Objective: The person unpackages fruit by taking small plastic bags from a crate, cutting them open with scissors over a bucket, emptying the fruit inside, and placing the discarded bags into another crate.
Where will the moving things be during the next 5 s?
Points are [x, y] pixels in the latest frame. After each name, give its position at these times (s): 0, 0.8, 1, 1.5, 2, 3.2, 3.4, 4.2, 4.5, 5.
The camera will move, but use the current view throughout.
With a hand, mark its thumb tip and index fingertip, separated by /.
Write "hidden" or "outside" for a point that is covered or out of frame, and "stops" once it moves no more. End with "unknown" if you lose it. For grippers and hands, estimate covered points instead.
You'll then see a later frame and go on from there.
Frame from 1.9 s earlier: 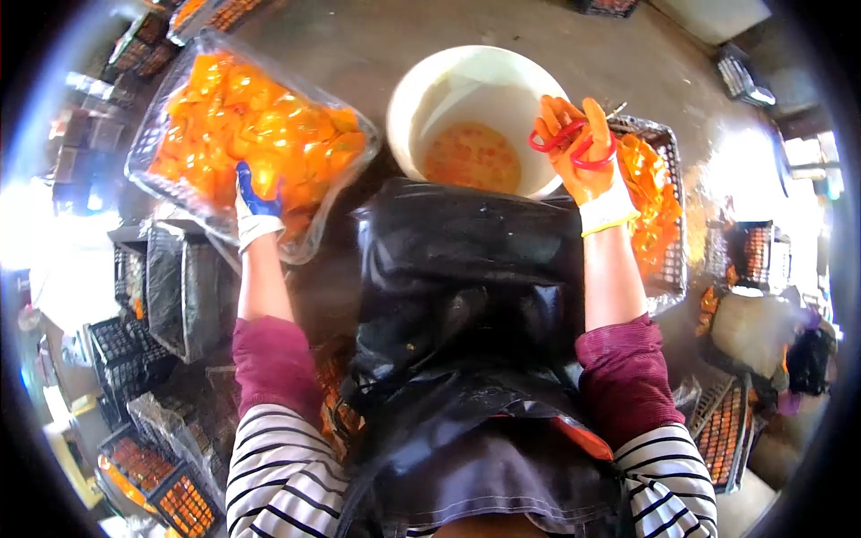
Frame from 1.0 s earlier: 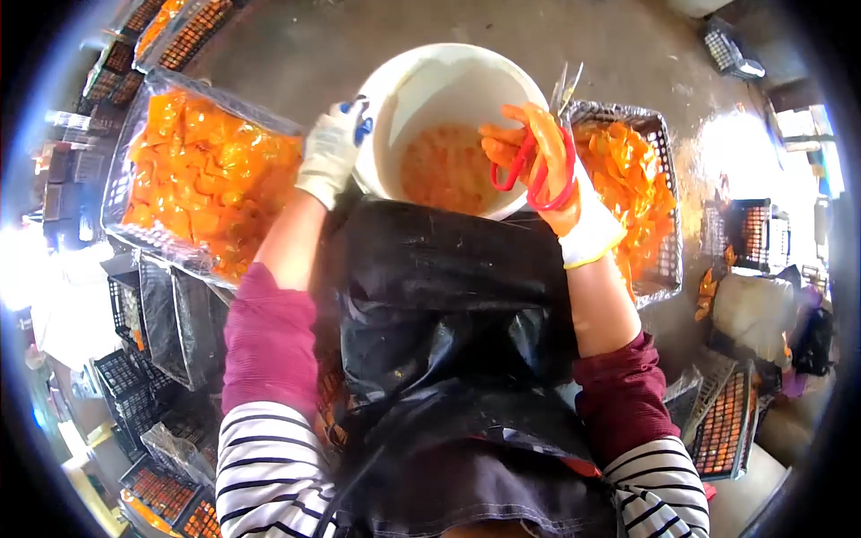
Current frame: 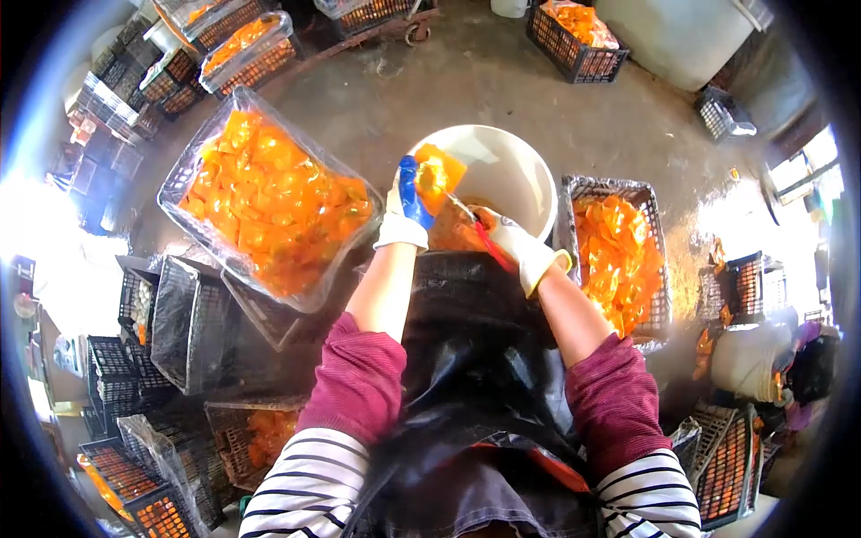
red-handled scissors: [480, 229] [485, 215] [485, 213] [487, 216] [492, 223] [533, 196] [532, 206] [549, 186] [537, 174] [540, 202]
small orange plastic bag: [437, 176] [466, 167] [466, 171] [464, 170] [459, 180] [542, 136] [533, 140] hidden hidden hidden
left hand: [407, 158]/[427, 150] [458, 182]/[455, 171] [456, 184]/[454, 171] [442, 180]/[438, 174] [446, 171]/[444, 162] [336, 223]/[324, 205] [341, 227]/[320, 225] [250, 148]/[229, 136] [256, 151]/[240, 150] [271, 202]/[267, 208]
right hand: [461, 232]/[466, 213] [477, 211]/[470, 205] [485, 207]/[474, 201] [486, 205]/[470, 210] [477, 209]/[466, 214] [540, 163]/[518, 166] [534, 170]/[511, 173] [580, 169]/[546, 161] [559, 148]/[534, 142] [557, 172]/[530, 170]

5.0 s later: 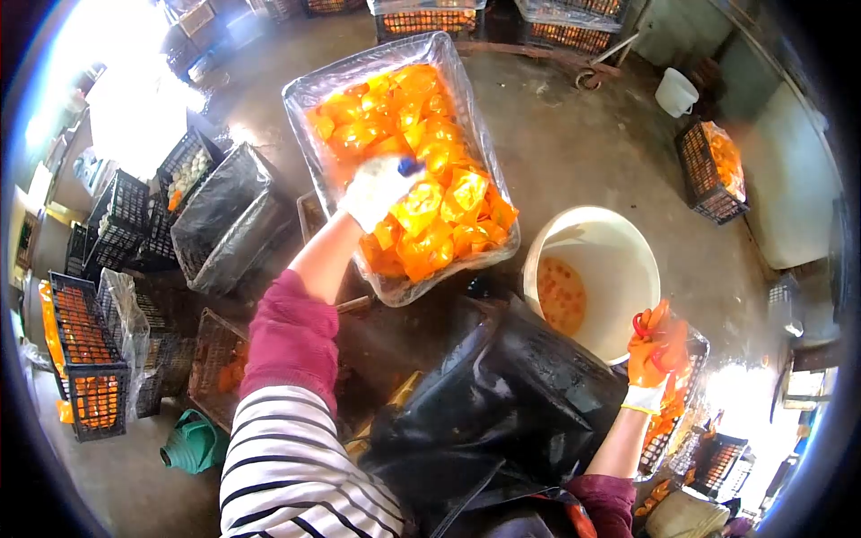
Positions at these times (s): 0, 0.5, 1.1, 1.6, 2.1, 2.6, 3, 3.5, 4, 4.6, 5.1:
red-handled scissors: [657, 336] [642, 305] [632, 315] [629, 322] [628, 328] [591, 315] [596, 314] [596, 311] [602, 310] [601, 312] [611, 312]
small orange plastic bag: hidden hidden hidden [392, 149] [566, 221] [592, 254] [604, 264] [603, 265] [617, 277] [604, 274] [613, 277]
left hand: [421, 178]/[409, 179] [420, 151]/[412, 146] [411, 168]/[405, 144] [386, 124]/[383, 132] [571, 203]/[561, 214] [581, 223]/[593, 225] [594, 231]/[602, 232] [601, 265]/[601, 247] [608, 284]/[607, 267] [591, 253]/[587, 246] [592, 274]/[589, 250]
right hand: [683, 322]/[665, 305] [671, 293]/[653, 279] [655, 291]/[633, 283] [649, 301]/[629, 290] [638, 303]/[621, 290] [580, 313]/[582, 298] [588, 314]/[591, 302] [592, 308]/[588, 297] [603, 307]/[594, 294] [613, 309]/[599, 295] [615, 316]/[612, 309]

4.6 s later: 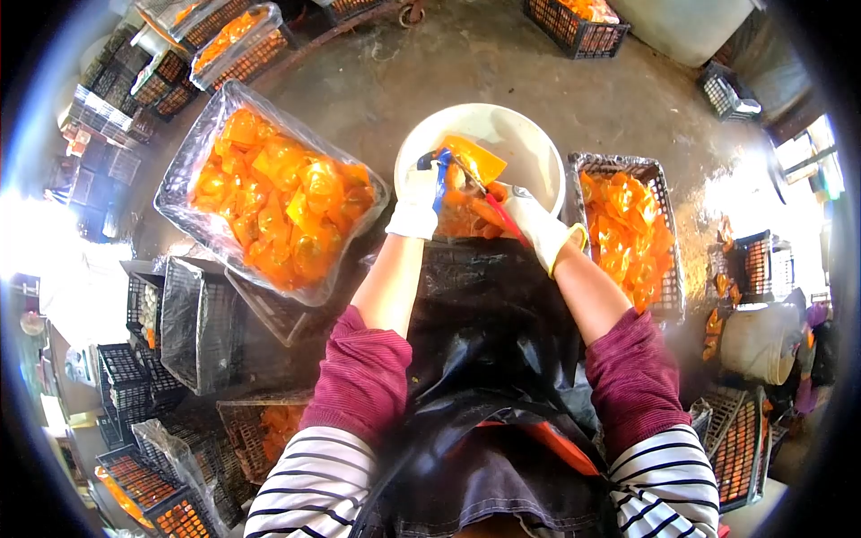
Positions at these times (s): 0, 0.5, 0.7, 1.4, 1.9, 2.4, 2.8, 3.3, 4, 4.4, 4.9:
red-handled scissors: [488, 196] [491, 191] [500, 193] [561, 187] [550, 189] [529, 203] [488, 207] [492, 190] stops
small orange plastic bag: hidden hidden hidden [301, 175] [275, 182] [405, 153] [443, 167] [452, 137] [453, 144] [442, 143] [456, 148]
left hand: [443, 154]/[441, 150] [458, 170]/[445, 153] [438, 164]/[433, 153] [337, 196]/[325, 168] [245, 187]/[271, 171] [405, 148]/[404, 140] [418, 144]/[425, 148] [428, 147]/[439, 146] [429, 150]/[435, 147] [418, 147]/[427, 148] [434, 156]/[438, 147]
right hand: [498, 187]/[476, 183] [496, 191]/[493, 187] [503, 187]/[499, 183] [578, 157]/[545, 150] [562, 158]/[535, 164] [516, 177]/[507, 168] [475, 211]/[474, 197] [479, 193]/[473, 184] [481, 192]/[472, 185] [474, 200]/[471, 193] [497, 185]/[480, 183]

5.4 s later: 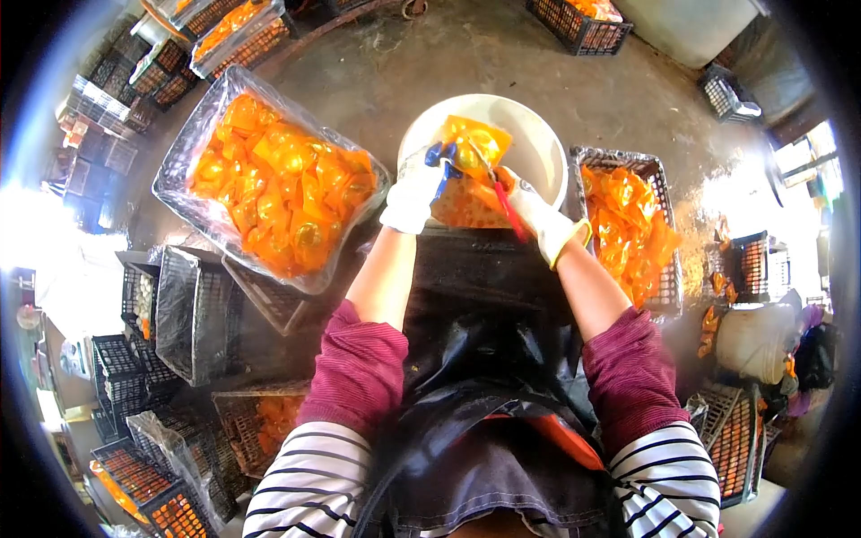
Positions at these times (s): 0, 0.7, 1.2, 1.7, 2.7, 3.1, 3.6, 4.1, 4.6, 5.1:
red-handled scissors: [498, 186] [498, 179] [496, 182] [495, 186] [503, 186] [502, 178] [498, 184] [588, 179] [555, 172] [506, 189]
small orange plastic bag: [475, 147] [472, 143] [472, 144] [464, 144] [471, 143] [472, 137] [463, 142] [640, 153] hidden hidden
small orange plastic bag: hidden hidden hidden hidden hidden hidden hidden hidden [303, 179] [385, 141]
left hand: [447, 152]/[440, 142] [447, 152]/[441, 141] [446, 156]/[442, 143] [444, 149]/[436, 138] [461, 132]/[471, 130] [474, 149]/[471, 147] [464, 156]/[454, 130] [339, 159]/[321, 146] [324, 180]/[305, 178] [360, 130]/[369, 128]
right hand: [498, 174]/[480, 173] [500, 177]/[482, 174] [478, 191]/[474, 183] [496, 185]/[476, 181] [498, 182]/[495, 178] [500, 177]/[491, 174] [492, 187]/[491, 178] [602, 162]/[580, 150] [567, 143]/[539, 144] [492, 184]/[484, 175]

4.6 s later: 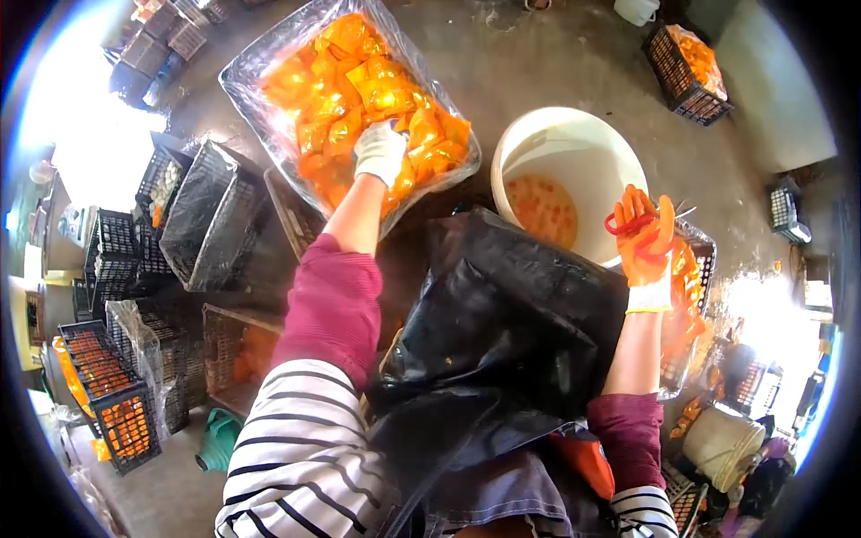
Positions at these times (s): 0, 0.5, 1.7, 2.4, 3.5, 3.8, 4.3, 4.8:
red-handled scissors: [646, 226] [594, 221] [593, 213] [582, 217] [592, 216] [588, 220] [582, 222] [583, 212]
small orange plastic bag: [390, 124] [512, 126] [574, 165] [565, 151] [571, 163] stops
left hand: [413, 133]/[391, 124] [496, 105]/[498, 105] [563, 178]/[564, 157] [555, 159]/[553, 147] [548, 150]/[553, 135] [564, 152]/[561, 145] [565, 154]/[561, 145] [555, 170]/[550, 153]
right hand: [667, 206]/[641, 193] [584, 211]/[578, 198] [584, 219]/[585, 209] [582, 212]/[571, 210] [590, 213]/[577, 207] [580, 221]/[569, 216] [578, 222]/[571, 212] [588, 219]/[585, 213]

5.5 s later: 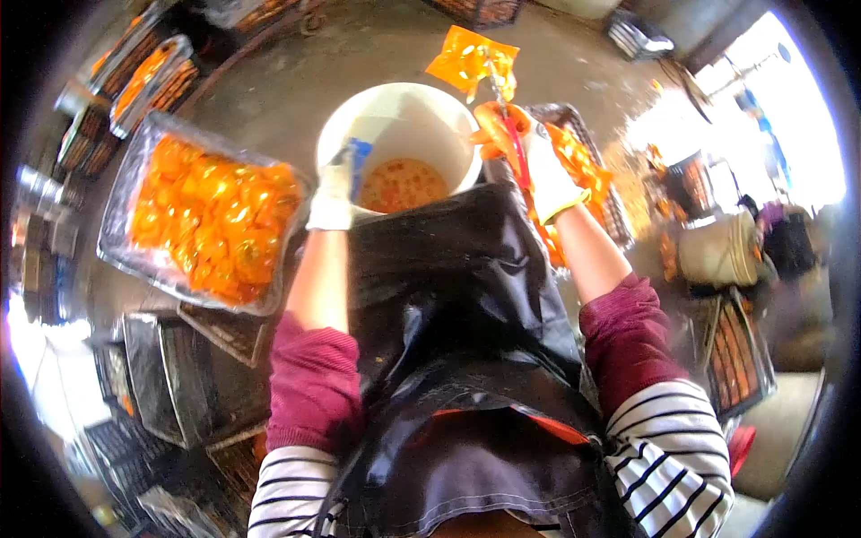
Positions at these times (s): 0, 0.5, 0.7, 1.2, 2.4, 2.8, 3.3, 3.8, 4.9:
red-handled scissors: [509, 124] [598, 227] [589, 167] hidden [408, 175] [405, 166] [418, 145] [422, 152] [426, 156]
small orange plastic bag: [474, 62] [572, 199] hidden hidden hidden hidden hidden hidden hidden
small orange plastic bag: hidden hidden hidden hidden [200, 230] [170, 240] [276, 135] [320, 154] [373, 119]
left hand: [345, 148]/[354, 149] [362, 150]/[376, 157] [375, 158]/[386, 172] [406, 168]/[407, 173] [221, 222]/[200, 220] [149, 241]/[158, 223] [281, 126]/[278, 127] [328, 159]/[309, 147] [370, 124]/[368, 111]
right hand: [496, 123]/[484, 117] [599, 232]/[599, 230] [583, 172]/[584, 174] [576, 241]/[573, 230] [404, 179]/[398, 167] [408, 179]/[406, 169] [413, 155]/[411, 151] [425, 163]/[426, 151] [421, 166]/[420, 160]

